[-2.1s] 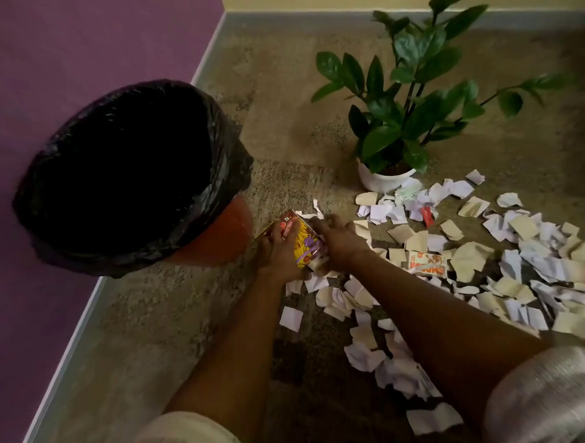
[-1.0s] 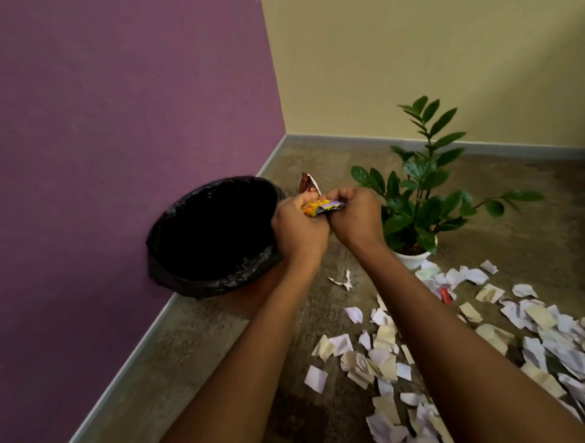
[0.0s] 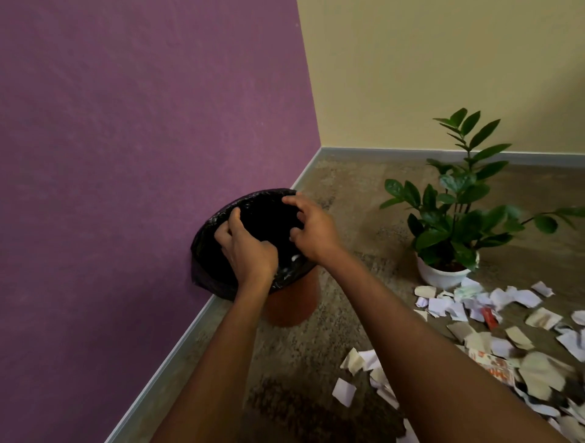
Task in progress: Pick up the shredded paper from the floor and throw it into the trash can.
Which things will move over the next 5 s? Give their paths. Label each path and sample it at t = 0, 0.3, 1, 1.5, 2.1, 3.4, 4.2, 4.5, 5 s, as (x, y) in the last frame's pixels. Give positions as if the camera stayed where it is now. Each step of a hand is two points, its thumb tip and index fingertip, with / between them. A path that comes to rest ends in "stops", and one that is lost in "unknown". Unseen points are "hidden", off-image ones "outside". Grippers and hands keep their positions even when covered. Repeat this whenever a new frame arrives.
handful of white and beige paper scraps: (367, 367) (367, 367) (367, 367) (401, 362) (398, 334) (282, 271) hidden hidden hidden
handful of white paper scraps: hidden hidden hidden hidden hidden (397, 349) (397, 349) (397, 349) (391, 335)
left hand: (265, 242)/(243, 208) (344, 257)/(345, 225) (362, 411)/(348, 346) (401, 387)/(388, 345) (373, 339)/(373, 325) (273, 252)/(252, 217) (378, 369)/(372, 328) (371, 408)/(380, 357) (374, 344)/(371, 301)
right hand: (300, 231)/(287, 199) (355, 237)/(341, 220) (426, 417)/(427, 338) (404, 390)/(399, 339) (413, 331)/(414, 329) (299, 245)/(286, 211) (396, 325)/(393, 287) (415, 395)/(421, 331) (396, 347)/(412, 299)

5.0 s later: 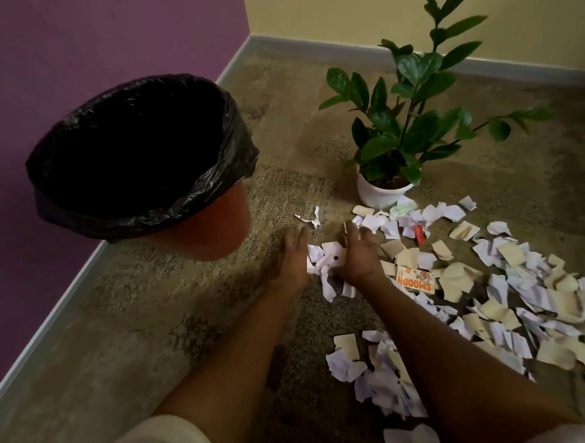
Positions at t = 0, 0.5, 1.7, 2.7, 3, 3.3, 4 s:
handful of white paper scraps: (325, 259) (326, 249) (248, 94) hidden hidden hidden hidden
large handful of torn paper: (375, 376) (375, 376) (375, 376) (375, 376) (375, 376) (375, 376) (399, 387)
left hand: (308, 270)/(306, 226) (318, 253)/(320, 235) (231, 105)/(238, 103) (188, 116)/(186, 110) (308, 185)/(311, 178) (358, 311)/(348, 260) outside/(396, 358)
right hand: (330, 271)/(348, 221) (328, 264)/(330, 240) (250, 106)/(249, 107) (242, 111)/(239, 105) (311, 193)/(317, 200) (371, 298)/(373, 275) outside/(415, 363)

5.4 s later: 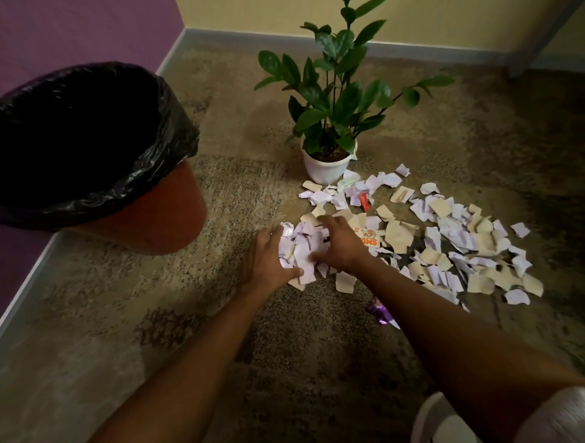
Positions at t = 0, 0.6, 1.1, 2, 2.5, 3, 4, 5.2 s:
large handful of torn paper: (303, 248) (296, 233) (194, 98) hidden hidden hidden hidden hidden
handful of mixed paper scraps: (343, 194) (343, 194) (343, 194) (343, 194) (343, 194) (343, 194) (344, 188) (285, 145)
left hand: (304, 273)/(283, 231) (289, 231)/(289, 221) (186, 86)/(190, 76) (127, 116)/(103, 62) (303, 186)/(303, 159) (322, 215)/(304, 178) (338, 212)/(309, 183) (257, 129)/(262, 131)
right hand: (308, 262)/(317, 221) (305, 228)/(302, 227) (199, 92)/(203, 89) (163, 114)/(151, 82) (319, 182)/(317, 177) (386, 179)/(402, 165) (342, 182)/(343, 170) (283, 148)/(285, 135)

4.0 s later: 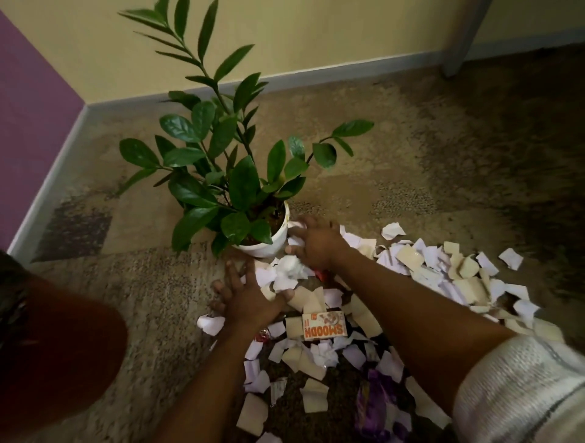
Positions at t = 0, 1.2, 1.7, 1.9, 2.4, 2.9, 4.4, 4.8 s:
handful of mixed paper scraps: (285, 269) (166, 271) outside outside outside stops
paper scraps with red candy wrapper: (267, 345) (267, 345) (267, 345) (267, 345) (267, 345) (267, 345) (230, 338) (92, 306)
left hand: (290, 291)/(250, 259) (97, 279)/(99, 286) outside outside outside (208, 375)/(195, 310) (206, 359)/(206, 352) (81, 334)/(76, 328)
right hand: (287, 251)/(287, 232) (147, 292)/(150, 268) outside outside outside (232, 364)/(222, 301) (233, 351)/(231, 339) (86, 320)/(81, 320)

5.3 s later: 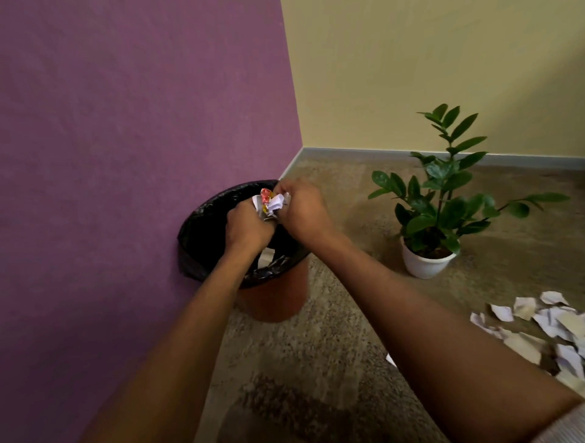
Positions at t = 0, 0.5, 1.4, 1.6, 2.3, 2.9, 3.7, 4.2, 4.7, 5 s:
paper scraps with red candy wrapper: (270, 203) (257, 258) hidden hidden hidden hidden hidden hidden hidden hidden
orange and white drink carton with paper scraps: (474, 346) (474, 346) (474, 346) (474, 346) (465, 336) (428, 317) (407, 286) (308, 194) (259, 258) (259, 258)
left hand: (273, 216)/(271, 216) (250, 246)/(234, 216) (355, 235)/(361, 230) (387, 301)/(383, 275) (410, 362)/(397, 298) (422, 348)/(415, 309) (388, 283)/(387, 274) (296, 204)/(292, 192) (261, 238)/(247, 218) (273, 222)/(271, 221)
right hand: (280, 206)/(276, 202) (255, 236)/(252, 215) (372, 228)/(366, 224) (418, 297)/(416, 274) (454, 389)/(463, 318) (422, 334)/(424, 307) (392, 293)/(402, 272) (300, 210)/(312, 179) (261, 225)/(269, 188) (286, 210)/(287, 189)

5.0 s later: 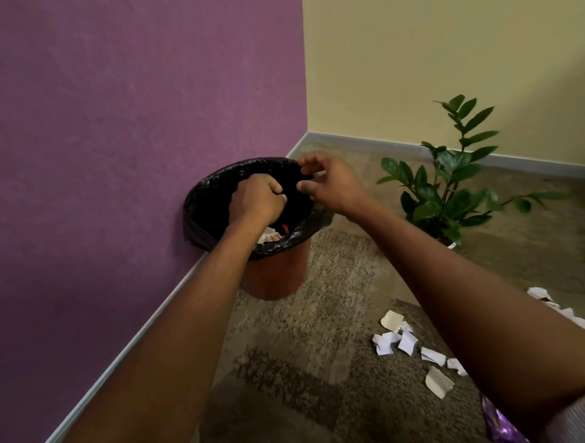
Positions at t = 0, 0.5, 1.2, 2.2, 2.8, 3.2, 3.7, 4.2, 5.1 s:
purple foil wrapper with paper scraps: (500, 423) (500, 423) (507, 415) (403, 340) (395, 245) (311, 171) (267, 222) hidden hidden
left hand: (284, 196)/(283, 195) (377, 290)/(378, 277) (378, 366)/(382, 311) (405, 349)/(398, 326) (382, 254)/(376, 254) (297, 196)/(300, 191) (262, 202)/(246, 193) (322, 189)/(317, 183) (398, 347)/(405, 320)
right hand: (300, 185)/(302, 164) (398, 256)/(394, 249) outside/(532, 383) (404, 349)/(403, 326) (388, 257)/(390, 251) (307, 183)/(304, 174) (271, 178)/(279, 166) (352, 196)/(347, 187) (523, 356)/(512, 297)

